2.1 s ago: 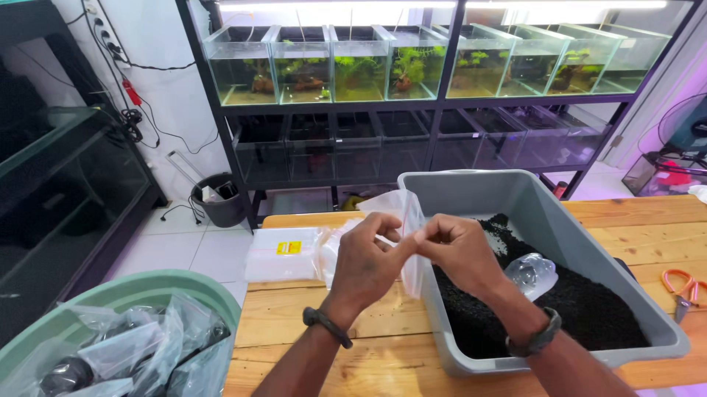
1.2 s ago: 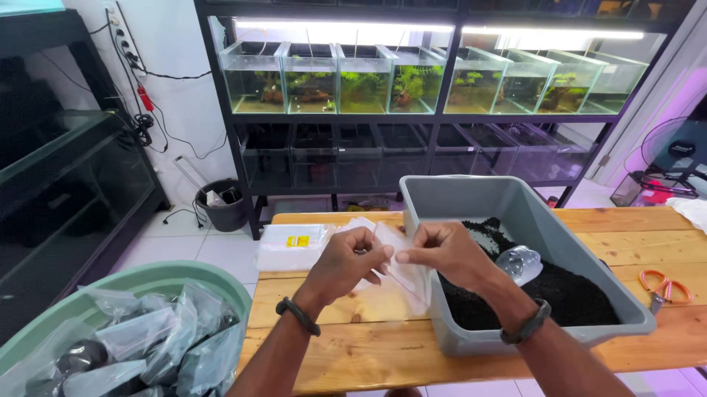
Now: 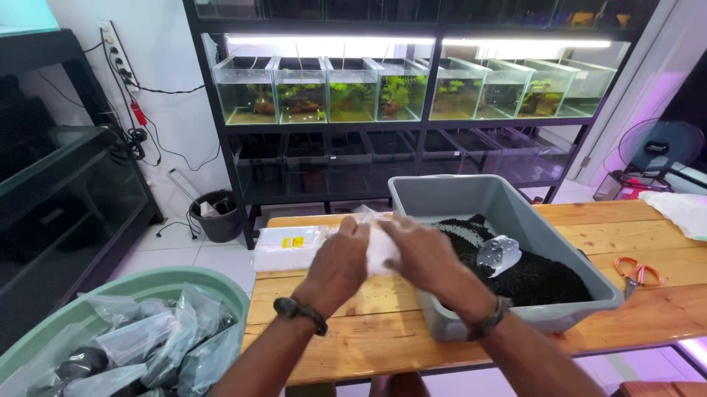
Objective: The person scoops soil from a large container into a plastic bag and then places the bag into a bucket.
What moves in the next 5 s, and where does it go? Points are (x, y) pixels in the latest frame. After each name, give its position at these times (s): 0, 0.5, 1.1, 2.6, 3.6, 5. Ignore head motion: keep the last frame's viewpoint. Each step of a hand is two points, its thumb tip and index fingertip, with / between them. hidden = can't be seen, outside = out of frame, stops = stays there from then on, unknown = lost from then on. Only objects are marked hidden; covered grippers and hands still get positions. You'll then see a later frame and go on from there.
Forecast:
clear zip-top plastic bag: (377, 243) (398, 244) (402, 260) (418, 267) (417, 262) (418, 260)
clear plastic scoop cup: (498, 255) (499, 260) (499, 267) (481, 226) (445, 208) (507, 228)
left hand: (356, 254)/(364, 234) (373, 241)/(379, 238) (394, 244)/(401, 242) (432, 238)/(449, 230) (421, 233)/(419, 231) (420, 225)/(428, 210)
right hand: (386, 261)/(376, 228) (433, 243)/(435, 245) (519, 283)/(488, 247) (479, 255)/(479, 210) (476, 210)/(441, 191) (497, 256)/(495, 215)

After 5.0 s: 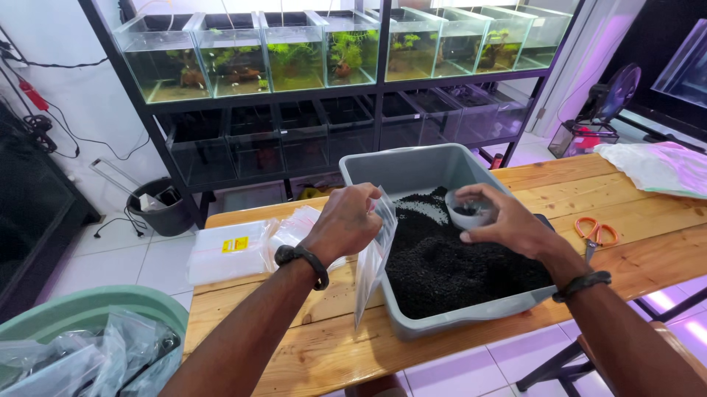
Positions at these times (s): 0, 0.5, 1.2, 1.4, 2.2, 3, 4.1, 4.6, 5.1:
clear zip-top plastic bag: (373, 256) (373, 260) (369, 267) (368, 267) (370, 269) (369, 268) (366, 271) stops
clear plastic scoop cup: (470, 210) (410, 195) (401, 194) (434, 219) (462, 256) (429, 202) (423, 211) (441, 268) (464, 242)
left hand: (372, 216)/(382, 195) (373, 214)/(380, 196) (368, 219)/(375, 199) (362, 225)/(368, 208) (365, 233)/(368, 215) (369, 235)/(371, 212) (357, 234)/(361, 217) (356, 230)/(357, 223) (352, 233)/(356, 227)
right hand: (460, 241)/(457, 193) (427, 218)/(404, 172) (438, 197)/(395, 170) (463, 231)/(435, 194) (483, 266)/(452, 246) (435, 234)/(431, 182) (458, 213)/(426, 187) (464, 269)/(428, 254) (465, 269)/(449, 225)

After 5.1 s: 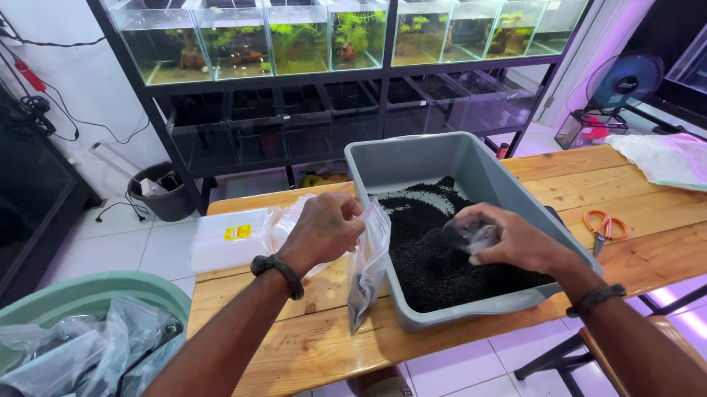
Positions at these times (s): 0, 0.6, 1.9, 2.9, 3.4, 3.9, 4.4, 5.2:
clear plastic scoop cup: (472, 235) (442, 200) (438, 209) (473, 225) (440, 201) (395, 211) (388, 193) (443, 263)
right hand: (472, 262)/(457, 216) (439, 236)/(441, 180) (466, 217)/(435, 187) (468, 250)/(458, 205) (445, 235)/(442, 180) (431, 215)/(388, 188) (426, 192)/(376, 180) (466, 254)/(434, 247)

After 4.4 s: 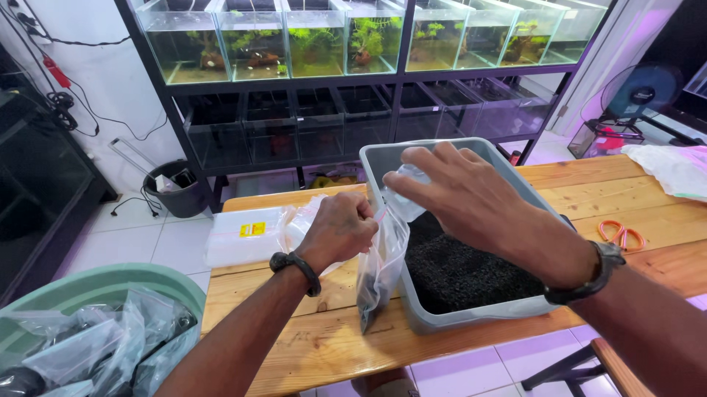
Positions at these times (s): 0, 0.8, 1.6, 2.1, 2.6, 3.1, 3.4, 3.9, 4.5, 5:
clear plastic scoop cup: (407, 194) (456, 267) (471, 205) (415, 214) (403, 203) (466, 219) (473, 227) (465, 231) (446, 206) (409, 212)
right hand: (444, 195)/(395, 181) (479, 259)/(447, 251) (464, 238)/(472, 189) (440, 226)/(403, 195) (443, 192)/(392, 184) (495, 225)/(466, 196) (502, 229)/(472, 215) (473, 252)/(459, 218) (448, 238)/(448, 185) (445, 219)/(402, 191)

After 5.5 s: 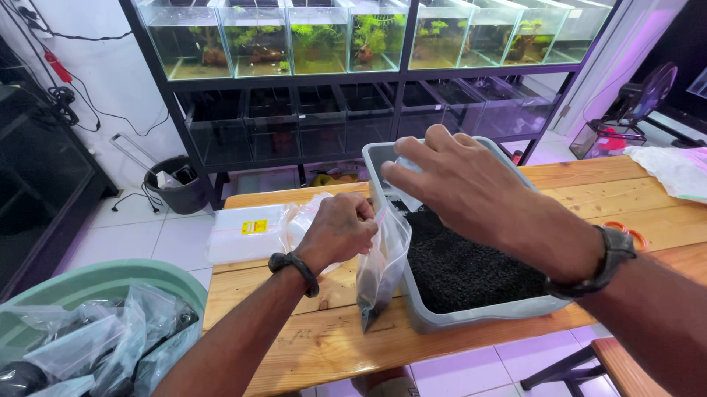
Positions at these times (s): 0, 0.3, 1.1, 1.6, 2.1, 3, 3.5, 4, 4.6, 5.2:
clear zip-top plastic bag: (382, 265) (382, 264) (377, 263) (379, 265) (380, 265) (377, 265) (368, 270) (369, 252) (364, 257) (326, 277)
clear plastic scoop cup: (407, 187) (440, 196) (439, 249) (476, 211) (422, 205) (442, 200) (441, 251) (454, 232) stops
left hand: (366, 227)/(369, 230) (364, 228)/(368, 231) (366, 225)/(372, 228) (368, 225)/(373, 229) (368, 226)/(373, 230) (365, 228)/(370, 233) (366, 221)/(363, 223) (370, 213)/(377, 209) (338, 198)/(344, 205) (287, 261)/(286, 242)
right hand: (428, 178)/(398, 172) (470, 210)/(437, 170) (454, 256)/(425, 242) (468, 243)/(467, 189) (444, 227)/(417, 184) (473, 215)/(443, 173) (424, 267)/(417, 229) (340, 285)/(364, 261) (397, 246)/(398, 251) (363, 252)/(362, 251)

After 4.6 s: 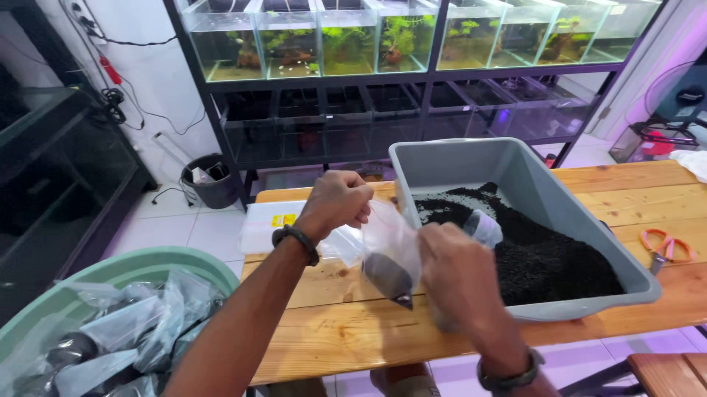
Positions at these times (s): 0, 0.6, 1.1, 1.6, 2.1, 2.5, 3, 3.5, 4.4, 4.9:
clear zip-top plastic bag: (390, 251) (352, 269) (406, 199) (445, 217) (385, 219) (351, 245) (323, 266) (318, 285) stops
left hand: (366, 193)/(371, 201) (316, 252)/(315, 234) (367, 147)/(360, 156) (406, 168)/(402, 172) (339, 182)/(337, 187) (313, 208)/(314, 213) (293, 244)/(293, 246) (306, 268)/(297, 249) (316, 262)/(312, 252) (310, 275)/(300, 239)
right hand: (422, 242)/(423, 247) (389, 247)/(387, 246) (477, 145)/(478, 145) (512, 170)/(510, 174) (443, 171)/(443, 177) (410, 204)/(410, 210) (380, 242)/(381, 246) (348, 268)/(353, 248) (329, 259)/(332, 261) (328, 258)/(332, 259)

